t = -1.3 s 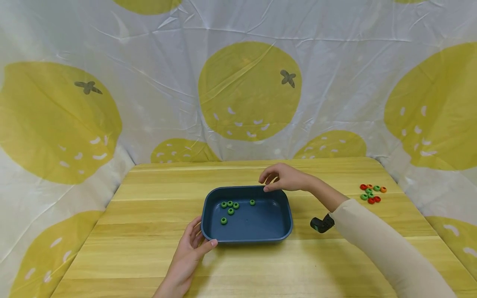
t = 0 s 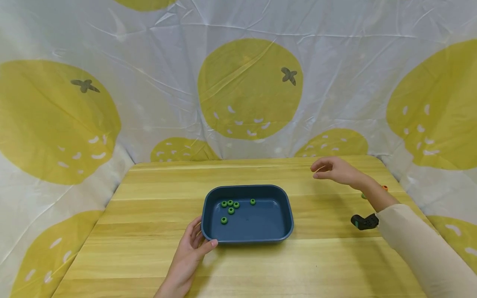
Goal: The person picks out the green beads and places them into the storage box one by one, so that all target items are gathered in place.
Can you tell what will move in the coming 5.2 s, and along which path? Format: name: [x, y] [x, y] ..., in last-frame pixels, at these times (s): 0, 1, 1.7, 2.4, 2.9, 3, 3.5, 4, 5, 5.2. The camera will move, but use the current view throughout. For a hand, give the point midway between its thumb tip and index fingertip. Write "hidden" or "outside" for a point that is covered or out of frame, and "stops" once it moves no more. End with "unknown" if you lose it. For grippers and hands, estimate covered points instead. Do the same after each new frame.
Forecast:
green bead: [378, 187] [378, 187] [378, 187] [378, 187] [378, 189] [378, 189] [381, 182] [374, 177] [334, 172] [327, 172]
right hand: [309, 174] [354, 169] [377, 177] [375, 187] [374, 189] [374, 189] [376, 183] [367, 178] [328, 173] [320, 174]

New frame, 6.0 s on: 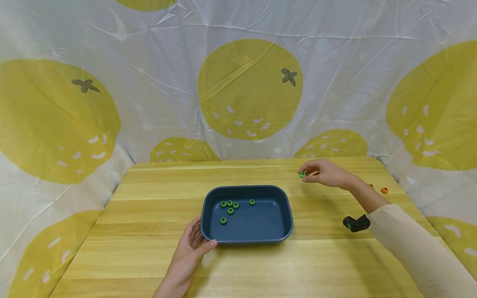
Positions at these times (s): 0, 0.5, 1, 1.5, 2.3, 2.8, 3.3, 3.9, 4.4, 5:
green bead: [302, 175] [282, 179] [266, 184] [250, 189] [278, 234] stops
right hand: [297, 177] [277, 182] [260, 186] [243, 190] [233, 191] [243, 190] [255, 188] [266, 184] [280, 181] [305, 174]

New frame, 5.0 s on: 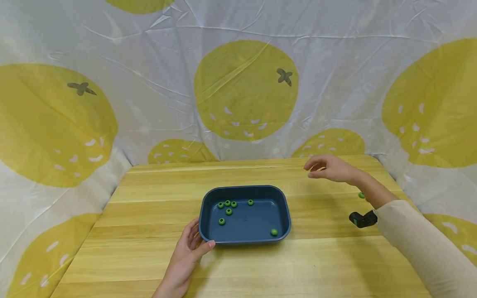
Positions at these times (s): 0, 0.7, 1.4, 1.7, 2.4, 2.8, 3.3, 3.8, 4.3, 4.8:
green bead: [366, 189] [366, 189] [366, 189] [366, 189] [366, 189] [366, 189] [366, 189] [366, 189] [370, 183] [358, 177]
right hand: [302, 173] [324, 169] [352, 171] [361, 175] [368, 184] [364, 189] [362, 189] [361, 190] [366, 182] [352, 179]

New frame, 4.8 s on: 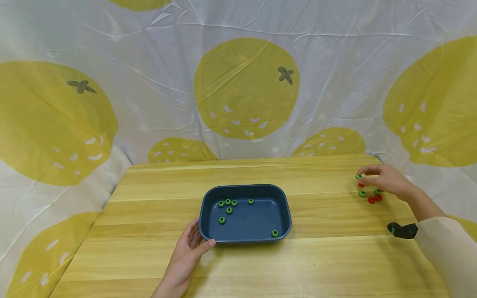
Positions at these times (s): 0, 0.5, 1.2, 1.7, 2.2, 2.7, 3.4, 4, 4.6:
green bead: [359, 176] [342, 175] [322, 173] [303, 174] [278, 180] [256, 183] [235, 207] stops
right hand: [353, 178] [336, 175] [317, 174] [298, 177] [274, 184] [252, 186] [238, 190] [244, 192] [255, 187]

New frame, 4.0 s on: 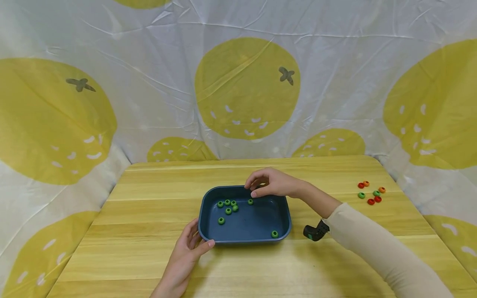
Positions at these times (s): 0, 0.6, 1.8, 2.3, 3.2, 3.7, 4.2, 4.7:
right hand: [244, 193] [255, 188] [295, 176] [321, 169] [358, 171] [371, 179] [373, 189] [369, 194]

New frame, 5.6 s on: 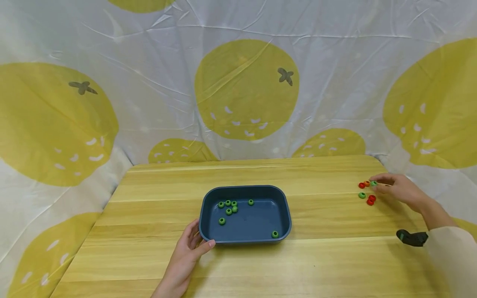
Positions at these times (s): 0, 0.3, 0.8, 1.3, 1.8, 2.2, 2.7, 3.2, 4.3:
green bead: [373, 183] [363, 179] [343, 176] [323, 176] [300, 176] [285, 177] [270, 179] [252, 182] [253, 204]
right hand: [367, 184] [357, 179] [338, 177] [317, 177] [294, 178] [279, 180] [264, 182] [245, 186] [232, 186]

